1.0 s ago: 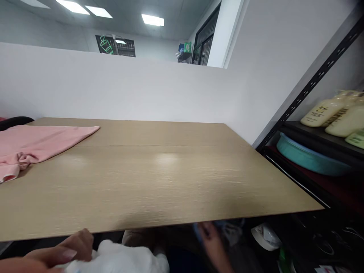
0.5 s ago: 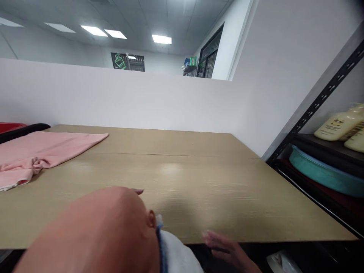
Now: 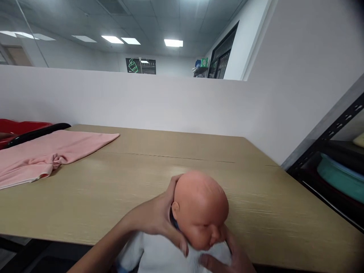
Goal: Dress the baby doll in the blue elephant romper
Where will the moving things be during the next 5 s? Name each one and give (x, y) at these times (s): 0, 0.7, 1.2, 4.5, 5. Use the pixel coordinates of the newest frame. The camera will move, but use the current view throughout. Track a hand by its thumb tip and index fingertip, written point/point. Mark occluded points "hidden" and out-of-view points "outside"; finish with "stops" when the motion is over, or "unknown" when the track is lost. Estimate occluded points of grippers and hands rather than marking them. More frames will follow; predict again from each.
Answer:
baby doll in white outfit: (179, 254) (178, 188) (178, 171) (175, 165) (175, 165)
blue elephant romper: hidden hidden hidden outside (194, 261)
left hand: (189, 264)/(192, 177) (173, 153)/(184, 160) (174, 143)/(182, 148) unknown
right hand: (201, 254)/(203, 223) (195, 172)/(192, 170) (203, 170)/(199, 165) outside (210, 253)/(212, 235)

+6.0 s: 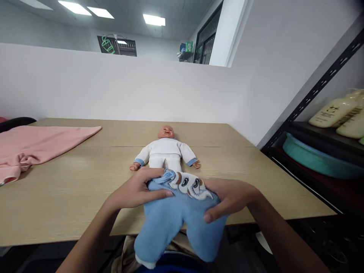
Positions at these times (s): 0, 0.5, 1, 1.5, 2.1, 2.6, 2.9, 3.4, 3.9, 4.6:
blue elephant romper: (182, 209) (175, 212) (174, 222) (170, 218) (163, 217) (165, 219) (163, 216) (167, 207) (166, 189) (171, 196)
left hand: (172, 192)/(168, 190) (165, 164)/(167, 173) (165, 196)/(173, 194) (150, 208)/(161, 210) (151, 203)/(150, 197) (149, 207)/(153, 197) (149, 203)/(152, 192) (151, 197)/(156, 187) unknown
right hand: (203, 225)/(196, 205) (186, 238)/(166, 201) outside/(161, 220) (176, 219)/(160, 203) (165, 208)/(161, 195) (168, 213)/(162, 201) (169, 211)/(164, 187) (171, 198)/(167, 194) (165, 188)/(162, 174) (184, 178)/(185, 178)

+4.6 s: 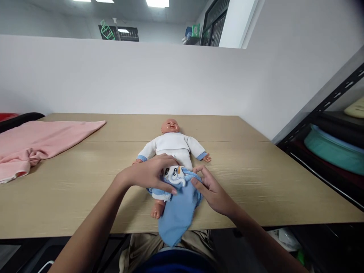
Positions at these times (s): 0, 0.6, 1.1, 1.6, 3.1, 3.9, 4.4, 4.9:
blue elephant romper: (177, 197) (183, 198) (182, 200) (180, 193) (192, 202) (187, 186) (184, 181) (174, 171)
left hand: (175, 191)/(181, 169) (183, 193)/(187, 186) (171, 202)/(181, 193) (175, 185)/(178, 182) (191, 199)/(193, 182) (191, 191)/(188, 184) (167, 184)/(167, 178) (158, 158)/(160, 156)
right hand: (192, 178)/(193, 177) (193, 195)/(191, 198) (190, 209)/(191, 207) (194, 205)/(190, 205) (203, 206)/(202, 192) (203, 190)/(198, 173) (195, 159)/(197, 163) (185, 151)/(187, 156)

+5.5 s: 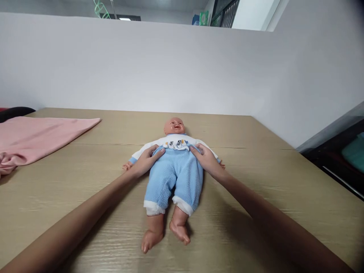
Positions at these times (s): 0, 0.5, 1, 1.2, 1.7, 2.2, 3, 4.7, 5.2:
blue elephant romper: (175, 171) (181, 175) (180, 175) (179, 167) (182, 169) (183, 168) (179, 169) (181, 172) (184, 173)
left hand: (163, 150)/(163, 154) (161, 160)/(166, 157) (162, 154)/(163, 155) (164, 147)/(167, 150) (163, 151)/(164, 150) (160, 147)/(166, 148) (155, 149)/(156, 149) unknown
right hand: (190, 148)/(192, 152) (198, 154)/(194, 149) (196, 159)/(196, 157) (190, 143)/(188, 141) (201, 153)/(198, 152) (201, 142)/(200, 144) (151, 150)/(144, 149) (156, 139)/(161, 136) (165, 136)/(168, 135)

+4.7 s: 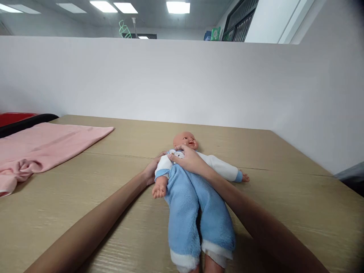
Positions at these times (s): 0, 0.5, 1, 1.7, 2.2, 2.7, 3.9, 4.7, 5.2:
baby doll in white outfit: (189, 173) (191, 174) (192, 177) (190, 177) (190, 179) (193, 179) (192, 181) (189, 179) (190, 178)
blue elephant romper: (195, 197) (198, 199) (201, 204) (196, 200) (194, 202) (198, 201) (196, 202) stops
right hand: (168, 156)/(173, 151) (177, 152)/(181, 151) (185, 154)/(188, 154) (226, 175)/(226, 165) (237, 186)/(236, 171) (221, 161)/(217, 156) (216, 160)/(215, 166) unknown

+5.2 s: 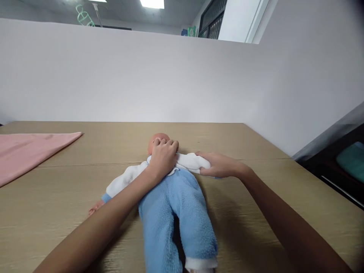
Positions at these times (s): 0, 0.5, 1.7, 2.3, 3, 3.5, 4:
baby doll in white outfit: (169, 178) (170, 179) (168, 182) (168, 182) (168, 182) (180, 181) (164, 181)
blue elephant romper: (173, 203) (174, 203) (173, 202) (173, 201) (172, 202) (187, 201) (170, 213)
left hand: (172, 152)/(176, 152) (180, 149)/(178, 148) (150, 186)/(146, 186) (147, 184)/(136, 183) (145, 192)/(150, 184) (159, 187)/(158, 175) unknown
right hand: (200, 171)/(192, 165) (196, 168)/(194, 158) (189, 168)/(190, 173) (189, 171)/(190, 176) (207, 180)/(207, 166) (184, 158)/(174, 144) (128, 158)/(108, 153)

